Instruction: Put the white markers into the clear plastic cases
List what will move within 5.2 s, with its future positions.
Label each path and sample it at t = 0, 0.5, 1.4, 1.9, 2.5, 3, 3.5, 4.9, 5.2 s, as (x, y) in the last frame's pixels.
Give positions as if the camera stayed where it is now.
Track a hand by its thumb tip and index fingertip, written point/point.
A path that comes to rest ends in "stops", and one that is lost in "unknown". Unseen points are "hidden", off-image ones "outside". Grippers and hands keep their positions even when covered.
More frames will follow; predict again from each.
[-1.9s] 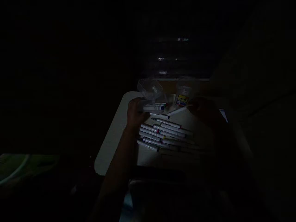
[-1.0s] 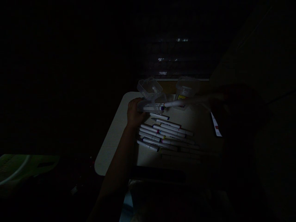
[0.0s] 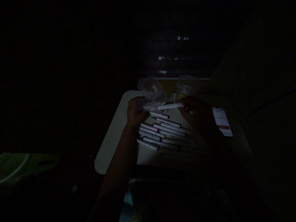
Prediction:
white marker with orange cap: (167, 107) (166, 107) (152, 108) stops
white marker with pale cap: (176, 128) (176, 128) (176, 128) (176, 128) (176, 128) (176, 125) (180, 120) (175, 101) (172, 101)
right hand: (181, 108)/(177, 104) (180, 110)/(176, 106) (179, 110)/(176, 107) (186, 123)/(182, 118) (188, 134)/(185, 130) (190, 130)/(187, 126) (191, 116)/(188, 115) (187, 102)/(185, 98) (184, 103)/(181, 100)

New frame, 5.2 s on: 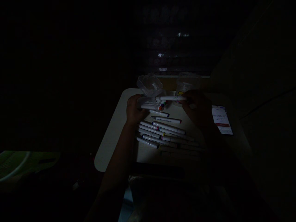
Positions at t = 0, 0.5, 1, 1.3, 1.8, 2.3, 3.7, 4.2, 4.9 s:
white marker with pale cap: (171, 98) (168, 99) (156, 99) (155, 100) (156, 100) (156, 99) (156, 99) (155, 100) hidden
white marker with dark blue cap: (169, 128) (169, 128) (169, 128) (169, 128) (169, 128) (169, 127) hidden hidden (177, 100)
right hand: (184, 101)/(180, 98) (182, 103)/(178, 99) (182, 103)/(178, 100) (183, 104)/(179, 101) (184, 132)/(183, 131) (183, 132)/(182, 129) unknown

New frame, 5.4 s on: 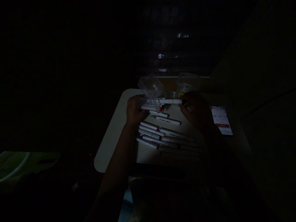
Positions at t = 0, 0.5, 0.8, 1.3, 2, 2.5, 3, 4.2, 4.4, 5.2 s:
white marker with dark blue cap: (168, 101) (168, 101) (167, 102) (156, 102) stops
white marker with teal cap: (176, 134) (176, 134) (176, 134) (176, 134) (176, 134) (176, 134) (175, 128) (180, 117) (180, 116) (189, 104)
right hand: (181, 104)/(179, 100) (182, 105)/(178, 102) (181, 104)/(178, 102) (182, 105)/(177, 102) (179, 114)/(176, 111) (181, 135)/(181, 132) (181, 133)/(180, 130) (190, 115)/(188, 112) (188, 112)/(186, 108) (198, 101)/(195, 90)

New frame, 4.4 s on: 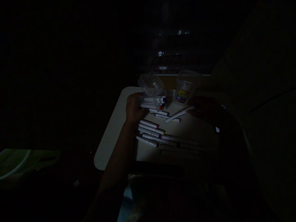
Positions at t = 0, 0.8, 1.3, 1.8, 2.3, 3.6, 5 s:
white marker with teal cap: (180, 113) (190, 101) (189, 99) (183, 97) (172, 100) (155, 102) hidden
right hand: (189, 110)/(186, 106) (198, 99)/(195, 87) (199, 98)/(196, 90) (193, 98)/(193, 93) (182, 102)/(180, 97) (180, 105)/(177, 104) (164, 130)/(163, 129)

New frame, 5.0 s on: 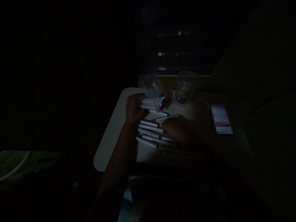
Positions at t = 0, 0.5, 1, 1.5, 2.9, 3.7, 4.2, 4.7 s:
white marker with yellow cap: (152, 128) (159, 125) (173, 118) (189, 100) (151, 104) hidden hidden hidden
right hand: (164, 131)/(163, 130) (174, 124)/(172, 123) (179, 112)/(177, 110) (204, 97)/(203, 93) (182, 106)/(178, 104) (160, 130)/(155, 128) (159, 132)/(155, 132) (159, 132)/(158, 133)

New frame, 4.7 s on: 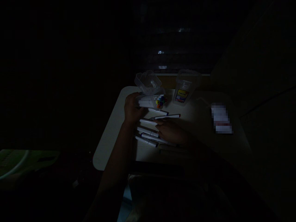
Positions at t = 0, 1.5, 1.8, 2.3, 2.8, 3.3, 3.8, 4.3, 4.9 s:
white marker with pink cap: (150, 122) (170, 117) (173, 115) (177, 112) (183, 107) (184, 106) (184, 100) (183, 99) (184, 96)
right hand: (159, 131)/(158, 132) (177, 114)/(174, 112) (178, 111)/(175, 107) (181, 108)/(180, 102) (189, 100)/(189, 95) (194, 96)/(193, 93) (198, 94)/(195, 91) (200, 94)/(196, 89) (204, 93)/(199, 88)

